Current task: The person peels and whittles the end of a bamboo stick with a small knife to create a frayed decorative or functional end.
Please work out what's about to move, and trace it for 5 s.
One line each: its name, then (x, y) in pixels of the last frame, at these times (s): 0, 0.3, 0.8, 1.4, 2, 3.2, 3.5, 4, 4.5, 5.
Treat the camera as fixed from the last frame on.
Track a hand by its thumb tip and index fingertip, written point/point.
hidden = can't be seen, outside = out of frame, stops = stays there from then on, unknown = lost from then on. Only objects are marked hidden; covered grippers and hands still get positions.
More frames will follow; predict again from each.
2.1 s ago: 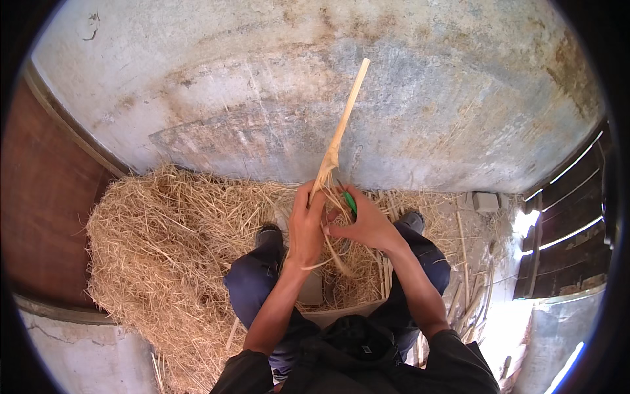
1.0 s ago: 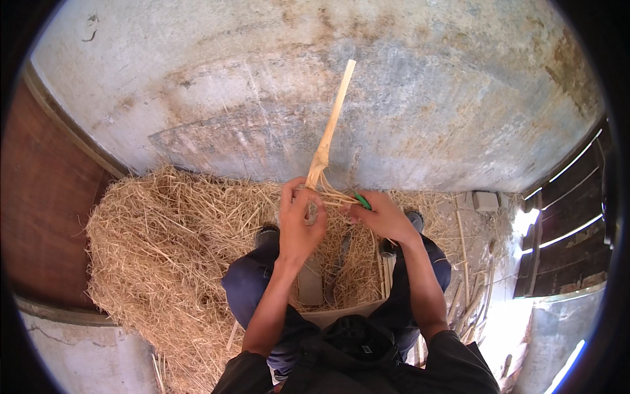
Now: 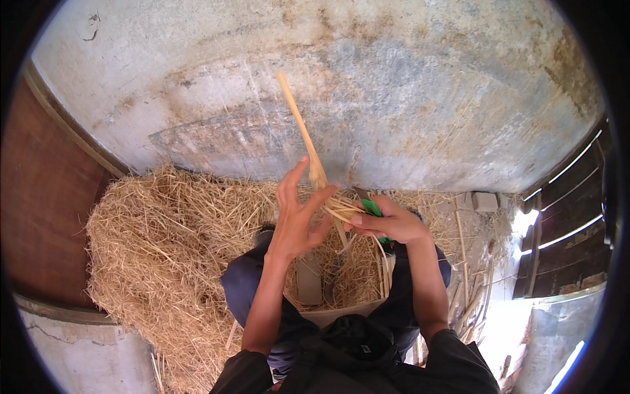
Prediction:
bamboo stick with frayed strands: (320, 185) (306, 197) (313, 201) (307, 200) (302, 201) (295, 202) (292, 201) (290, 207) stops
green utility knife: (375, 214) (371, 221) (382, 215) (377, 213) (410, 194) (332, 220) (349, 208) (348, 212) (360, 203) (366, 197)
left hand: (324, 216)/(335, 189) (330, 212)/(323, 200) (316, 231)/(333, 206) (319, 223)/(325, 204) (318, 217)/(315, 201) (311, 217)/(305, 200) (313, 210)/(304, 199) (307, 208)/(299, 198) (301, 210)/(300, 199) (298, 217)/(301, 198)
right hand: (350, 221)/(346, 229) (347, 232)/(341, 238) (363, 227)/(350, 222) (353, 218)/(346, 220) (384, 197)/(377, 188) (318, 222)/(320, 210) (330, 213)/(332, 207) (328, 218)/(329, 213) (333, 203)/(336, 202) (338, 197)/(340, 194)

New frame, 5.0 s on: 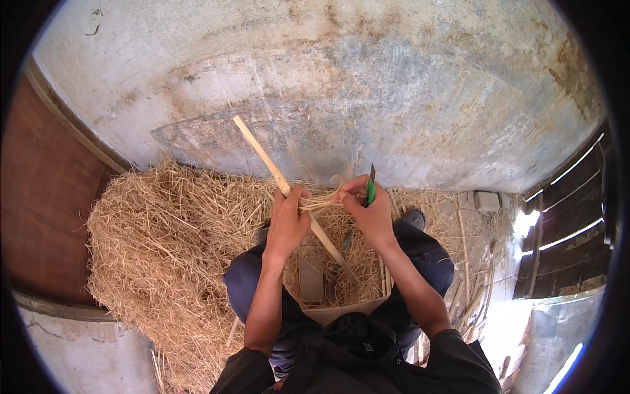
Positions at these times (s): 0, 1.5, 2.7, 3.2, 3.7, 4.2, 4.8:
bamboo stick with frayed strands: (294, 202) (278, 204) (287, 200) (291, 201) (294, 201) (296, 203) (307, 202)
green utility knife: (371, 194) (422, 181) (349, 224) (344, 220) (347, 223) (358, 219) (372, 215)
left hand: (302, 213)/(305, 195) (303, 191)/(289, 204) (308, 201)/(301, 194) (312, 202)/(307, 197) (315, 208)/(309, 202) (318, 208)/(309, 205) (323, 220)/(330, 198)
right hand: (343, 194)/(345, 191) (404, 167)/(400, 157) (326, 230)/(315, 199) (319, 240)/(319, 194) (321, 239)/(311, 213) (338, 234)/(329, 210) (363, 232)/(342, 196)

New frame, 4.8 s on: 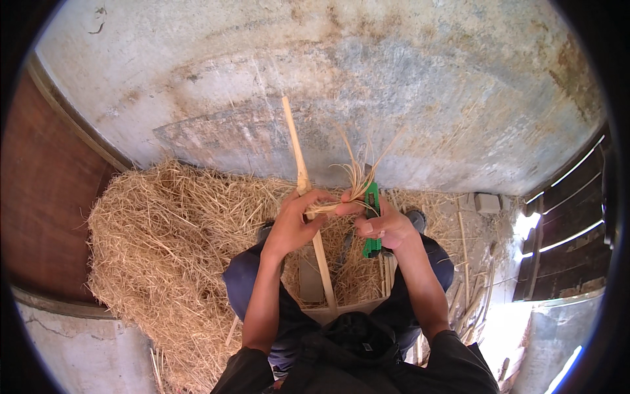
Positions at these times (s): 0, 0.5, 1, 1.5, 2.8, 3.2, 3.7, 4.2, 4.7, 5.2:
bamboo stick with frayed strands: (307, 201) (307, 193) (303, 197) (330, 195) (299, 203) (290, 205) (290, 207) (288, 210) stops
green utility knife: (372, 215) (367, 215) (368, 213) (363, 216) (392, 198) (382, 199) (363, 209) stops
left hand: (323, 219)/(330, 198) (323, 216)/(324, 189) (279, 203)/(253, 191) (337, 217)/(340, 187) (329, 198)/(326, 208) (320, 194)/(316, 205) (327, 198)/(322, 207) (331, 207)/(325, 214) (330, 208)/(324, 213) (329, 200)/(319, 208)
right hand: (362, 231)/(342, 196) (355, 234)/(334, 197) (354, 228)/(333, 193) (352, 228)/(328, 196) (391, 166)/(369, 166) (369, 193)/(367, 185) (346, 212)/(348, 186) (345, 220)/(337, 192) (344, 220)/(338, 200) (340, 213)/(337, 197)

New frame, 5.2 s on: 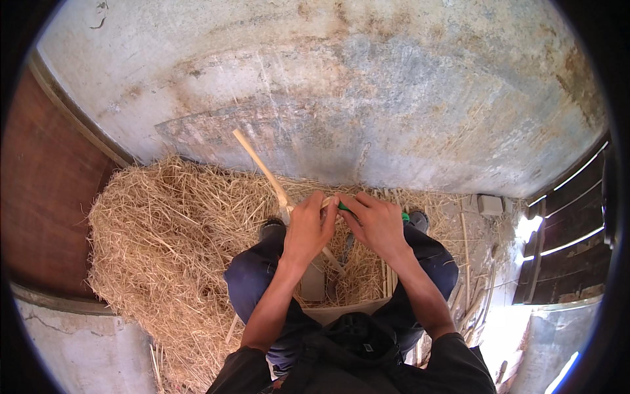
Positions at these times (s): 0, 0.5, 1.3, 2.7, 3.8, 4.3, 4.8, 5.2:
bamboo stick with frayed strands: (290, 212) (299, 199) (310, 197) (292, 209) (284, 209) (287, 212) (291, 213) (245, 224)
green utility knife: (364, 211) (359, 209) (354, 212) (357, 210) (358, 212) (367, 218) (375, 226) (488, 184)
left hand: (334, 200)/(323, 208) (326, 194)/(331, 183) (328, 204)/(336, 186) (328, 208)/(326, 212) (327, 206)/(326, 210) (333, 212)/(330, 216) (339, 219)/(335, 225) (288, 207)/(288, 216)
right hand: (345, 214)/(342, 197) (341, 211)/(339, 191) (337, 216)/(336, 194) (338, 214)/(348, 202) (343, 215)/(352, 203) (352, 221)/(361, 209) (363, 229)/(371, 217) (466, 186)/(470, 190)

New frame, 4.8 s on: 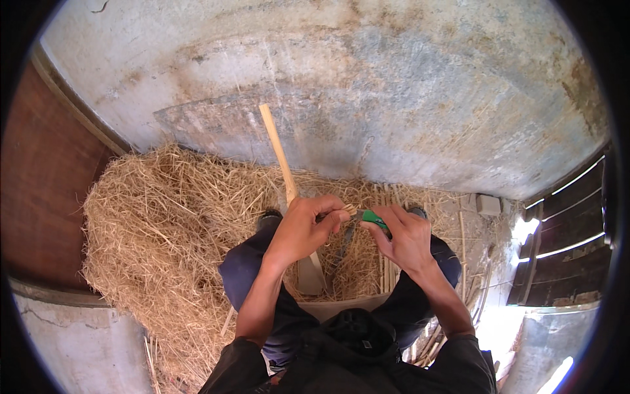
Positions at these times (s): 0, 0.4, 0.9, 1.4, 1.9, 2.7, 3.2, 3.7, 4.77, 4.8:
bamboo stick with frayed strands: (294, 205) (245, 215) (262, 201) (280, 170) (349, 147) (336, 143) (361, 131) (339, 143) (355, 155) (351, 155)
green utility knife: (380, 221) (492, 183) (401, 205) (354, 234) (390, 208) (388, 210) (400, 204) (386, 210) (366, 222) (365, 222)
left hand: (344, 213)/(340, 219) (291, 198)/(290, 208) (312, 196)/(313, 200) (334, 179)/(338, 173) (318, 179)/(317, 165) (330, 174)/(316, 149) (293, 177)/(284, 168) (325, 183)/(324, 177) (338, 209)/(343, 180) (336, 206)/(341, 178)
right hand: (367, 224)/(376, 211) (470, 185)/(473, 189) (380, 207)/(381, 193) (334, 242)/(332, 233) (375, 206)/(381, 206) (368, 209)/(380, 192) (378, 204)/(391, 191) (367, 210)/(378, 198) (350, 222)/(339, 217) (348, 224)/(338, 218)

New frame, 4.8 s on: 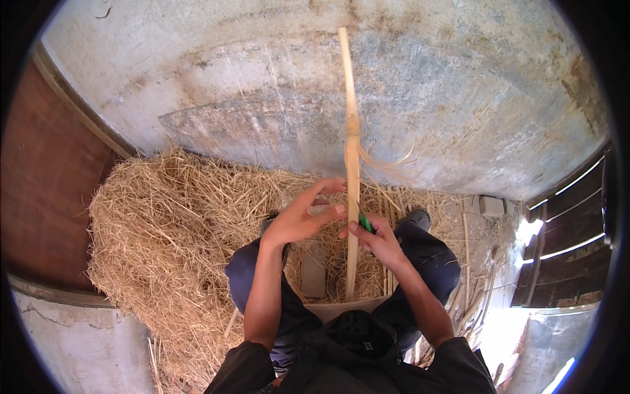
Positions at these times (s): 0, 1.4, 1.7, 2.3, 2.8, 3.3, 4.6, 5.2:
bamboo stick with frayed strands: (352, 158) (342, 173) (338, 169) (309, 157) (329, 161) (338, 170) (300, 170) (307, 175)
green utility knife: (366, 224) (373, 223) (383, 216) (420, 200) (373, 194) (365, 188) (407, 179) (395, 183)
left hand: (338, 208)/(342, 181) (340, 198)/(343, 187) (334, 192)/(340, 187) (307, 176)/(312, 168) (324, 180)/(320, 171) (331, 192)/(329, 183) (323, 182)/(323, 183) (328, 190)/(327, 188)
right hand: (350, 225)/(340, 220) (349, 209)/(351, 203) (365, 206)/(364, 202) (398, 191)/(398, 182) (344, 199)/(365, 148) (338, 204)/(343, 178) (379, 172)/(373, 170) (361, 181)/(359, 177)

